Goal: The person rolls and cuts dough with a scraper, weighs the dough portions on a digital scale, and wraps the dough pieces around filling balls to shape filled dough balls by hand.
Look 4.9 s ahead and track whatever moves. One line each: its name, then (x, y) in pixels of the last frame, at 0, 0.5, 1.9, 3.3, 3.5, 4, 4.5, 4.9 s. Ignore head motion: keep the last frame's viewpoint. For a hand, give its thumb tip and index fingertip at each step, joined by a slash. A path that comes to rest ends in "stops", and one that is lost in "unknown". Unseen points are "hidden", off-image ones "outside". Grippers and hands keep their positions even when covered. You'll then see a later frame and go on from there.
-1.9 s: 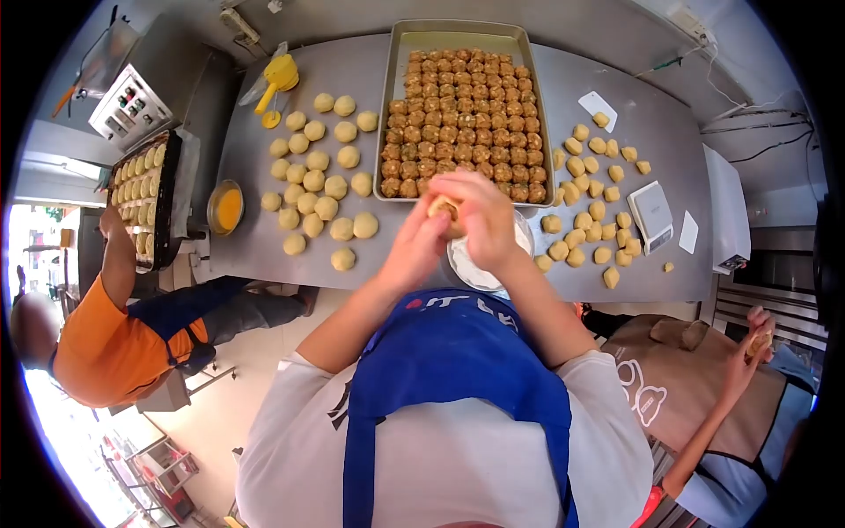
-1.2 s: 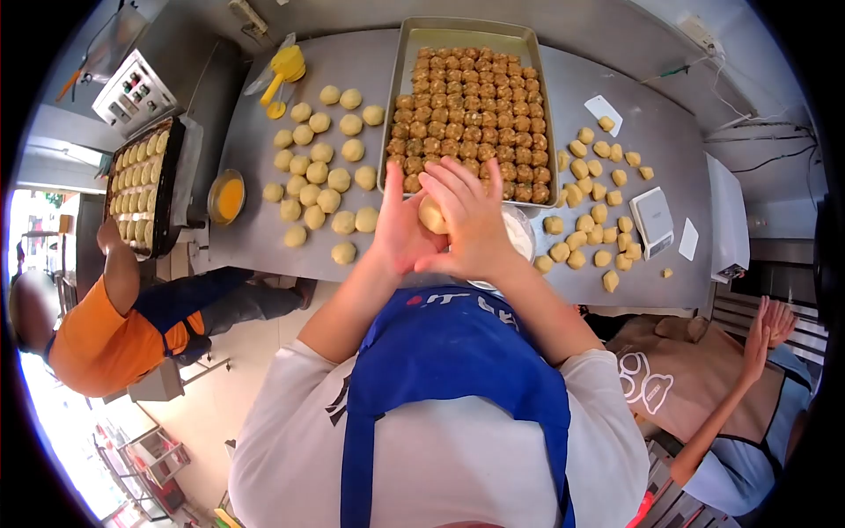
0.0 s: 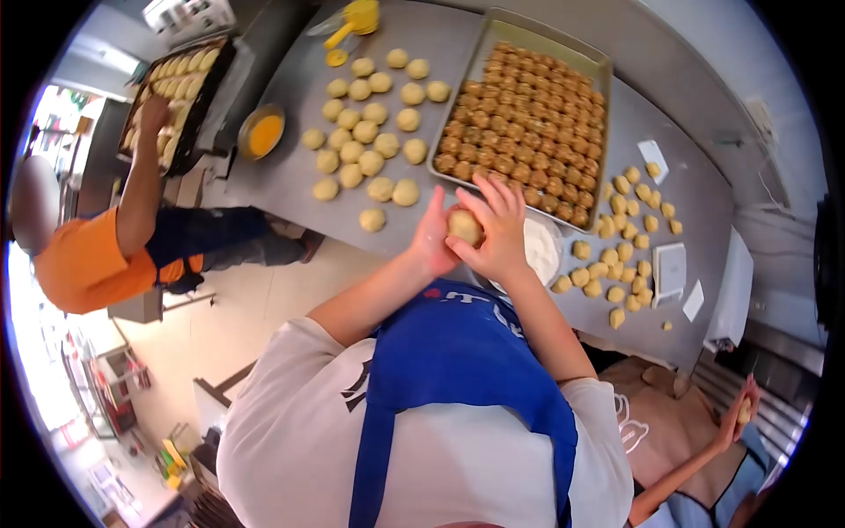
filled dough ball: (463, 227) (292, 180) (303, 173) stops
pale dough piece: (562, 284) (562, 284) hidden (450, 214) (452, 200) (493, 218) (515, 213) (507, 209)
brown filling ball: (473, 88) (473, 88) (473, 88) (472, 87) (479, 81) (503, 197) (520, 210) (512, 209)
left hand: (439, 189)/(479, 197) (280, 169)/(283, 169) (515, 198)/(553, 223) (443, 192)/(453, 198) (449, 180)/(455, 184) (494, 185)/(510, 188) (508, 198)/(524, 192) (500, 196)/(517, 185)
right hand: (453, 236)/(462, 198) (493, 275)/(515, 243) (499, 263)/(524, 220) (472, 93)/(483, 83) (475, 82)/(486, 75) (486, 211)/(500, 172) (535, 213)/(550, 186) (537, 209)/(528, 190)

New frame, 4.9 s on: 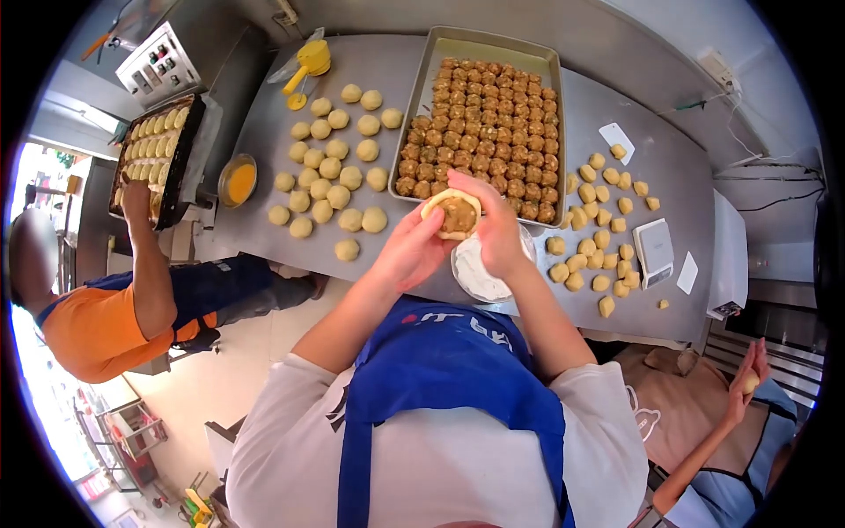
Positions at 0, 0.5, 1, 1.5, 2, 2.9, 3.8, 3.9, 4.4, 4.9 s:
pale dough piece: (449, 216) (453, 217) (466, 219) (457, 223) (383, 234) (312, 246) stops
pale dough piece: (556, 246) (556, 246) (556, 246) (556, 246) (556, 246) (556, 246) (523, 240) (466, 259) (449, 259) (409, 247)
brown filling ball: (457, 215) (465, 218) (473, 222) hidden hidden hidden hidden hidden hidden hidden
left hand: (437, 205)/(458, 192) (459, 217)/(468, 189) (450, 223)/(464, 187) (448, 226)/(452, 184) (409, 194)/(443, 188) (359, 229)/(360, 219) (455, 232)/(475, 240) (467, 221)/(492, 231) (419, 200)/(478, 198) (374, 184)/(444, 199)
right hand: (473, 210)/(463, 194) (465, 217)/(449, 196) (484, 208)/(465, 205) (469, 227)/(454, 211) (410, 258)/(411, 206) (479, 297)/(485, 268) (518, 251)/(529, 235) (464, 269)/(472, 250) (444, 238)/(445, 191) (419, 208)/(416, 191)

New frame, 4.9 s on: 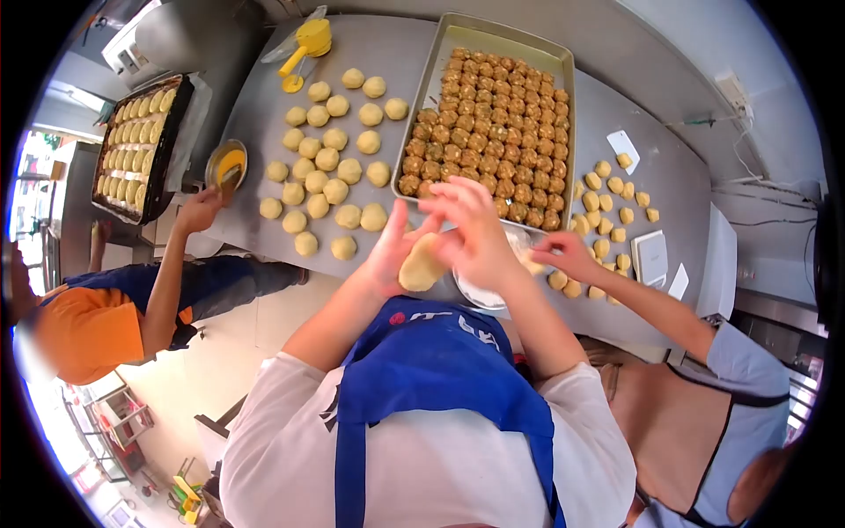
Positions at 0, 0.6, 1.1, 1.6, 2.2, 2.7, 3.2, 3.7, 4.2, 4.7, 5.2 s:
pale dough piece: (421, 264) (381, 214) (401, 179) (455, 225) (494, 247) (483, 240) (480, 245) (475, 253) (492, 262) (451, 254) (444, 256)
brown filling ball: (426, 117) (425, 115) (421, 122) (463, 218) (489, 249) (486, 239) hidden hidden hidden hidden hidden
left hand: (387, 195)/(458, 211) (373, 206)/(384, 203) (387, 168)/(395, 166) (444, 201)/(464, 199) (477, 234)/(496, 215) (464, 225)/(484, 205) (476, 247)/(486, 218) (481, 248)/(486, 208) (486, 248)/(497, 215) (429, 193)/(486, 211) (435, 206)/(465, 222)
right hand: (436, 225)/(434, 206) (425, 119)/(435, 104) (420, 131)/(430, 114) (445, 237)/(465, 197) (487, 245)/(491, 214) (499, 248)/(487, 218) (501, 251)/(480, 233) (494, 249)/(473, 239) (506, 256)/(492, 234) (444, 276)/(456, 230) (447, 258)/(435, 224)

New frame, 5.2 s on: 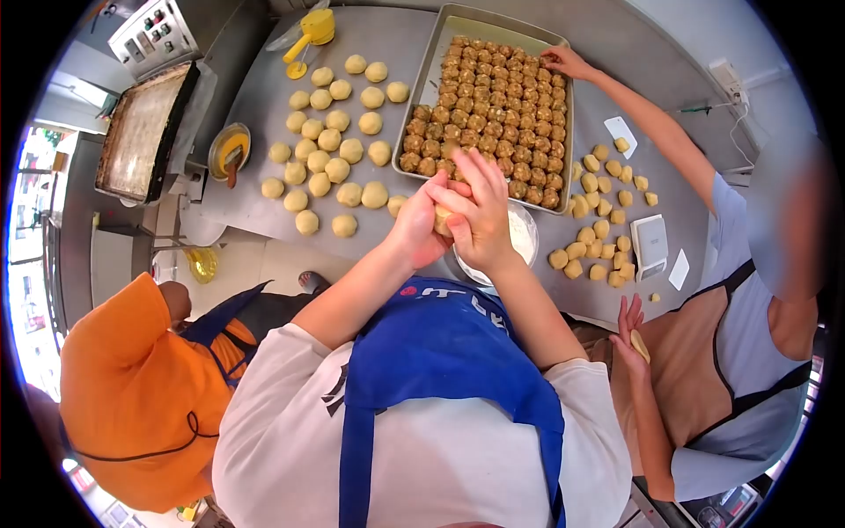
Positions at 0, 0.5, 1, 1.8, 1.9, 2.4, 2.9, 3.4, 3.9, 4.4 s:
pale dough piece: (445, 218) (433, 234) (267, 211) stops
pale dough piece: (557, 259) (557, 259) (557, 259) (558, 261) (562, 260) (497, 236) (472, 244) (439, 253) (397, 197) (396, 201)
left hand: (436, 172)/(465, 187) (401, 181)/(452, 192) (272, 197)/(260, 199) (456, 209)/(473, 222) (441, 215)/(461, 224) (444, 216)/(463, 223) (453, 192)/(495, 207) (417, 186)/(463, 188) (329, 156)/(389, 136) (388, 185)/(396, 186)
right hand: (448, 215)/(435, 183) (432, 220)/(425, 219) (483, 275)/(496, 244) (558, 272)/(560, 256) (557, 269)/(564, 251) (496, 244)/(507, 231) (448, 252)/(458, 196) (427, 202)/(422, 192) (401, 207)/(393, 185) (415, 111)/(425, 100)

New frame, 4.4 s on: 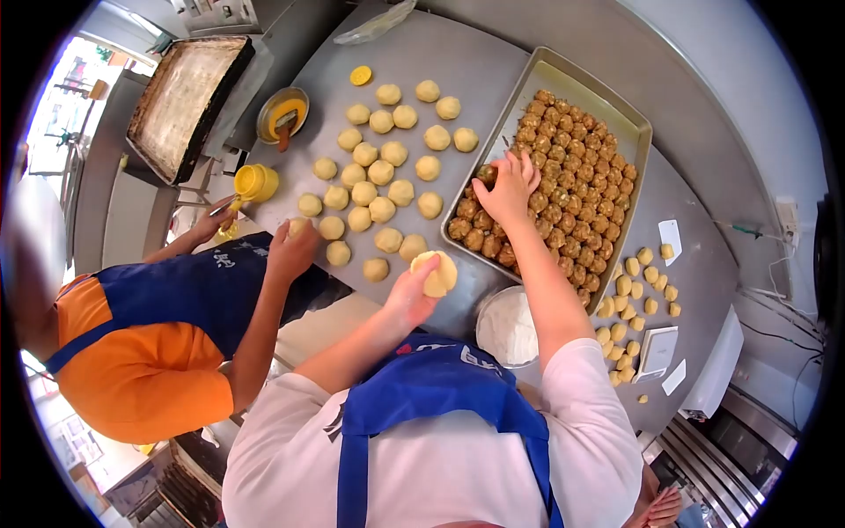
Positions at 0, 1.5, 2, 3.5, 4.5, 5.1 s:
pale dough piece: (436, 273) (535, 376) (545, 379) (523, 401) (450, 352) (307, 201)
brown filling ball: (486, 173) (519, 348) (532, 334) hidden hidden hidden
left hand: (432, 257)/(439, 254) (525, 334)/(548, 316) (522, 337)/(541, 305) (519, 353)/(536, 314) (431, 281)/(477, 298) (331, 196)/(309, 180)
right hand: (480, 176)/(494, 164) (523, 345)/(528, 320) (553, 359)/(554, 331) (530, 359)/(517, 347) (460, 314)/(455, 298) (486, 358)/(511, 335)

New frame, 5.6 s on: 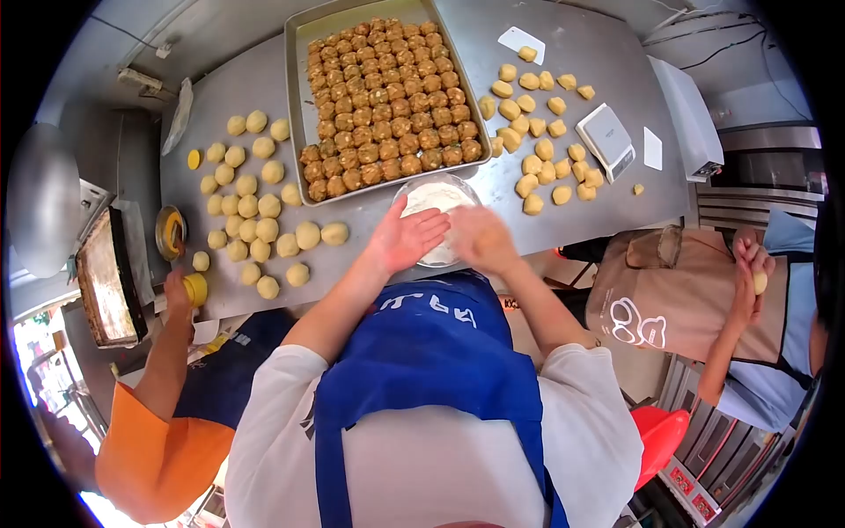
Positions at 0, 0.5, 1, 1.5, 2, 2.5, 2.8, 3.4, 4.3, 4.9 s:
pale dough piece: (532, 205) (504, 210) (487, 206) (430, 235) (357, 275) (317, 242) (307, 254) (333, 247) (321, 247) (330, 220)
brown filling ball: (310, 154) (310, 154) (310, 154) (310, 154) (310, 154) (310, 154) (309, 155) (310, 153) (298, 141) hidden
left hand: (405, 196)/(440, 209) (378, 219)/(403, 217) (389, 215)/(412, 211) (333, 217)/(397, 185) (304, 217)/(360, 192) (294, 235)/(311, 222) (295, 247)/(307, 237) (315, 244)/(330, 234) (312, 240)/(321, 232) (316, 216)/(328, 195)
right hand: (457, 243)/(456, 213) (500, 219)/(505, 201) (479, 213)/(493, 198) (354, 306)/(345, 229) (328, 230)/(322, 222) (293, 189)/(304, 179) (306, 157)/(313, 142) (308, 157)/(310, 134) (297, 157)/(295, 136) (332, 201)/(324, 180)

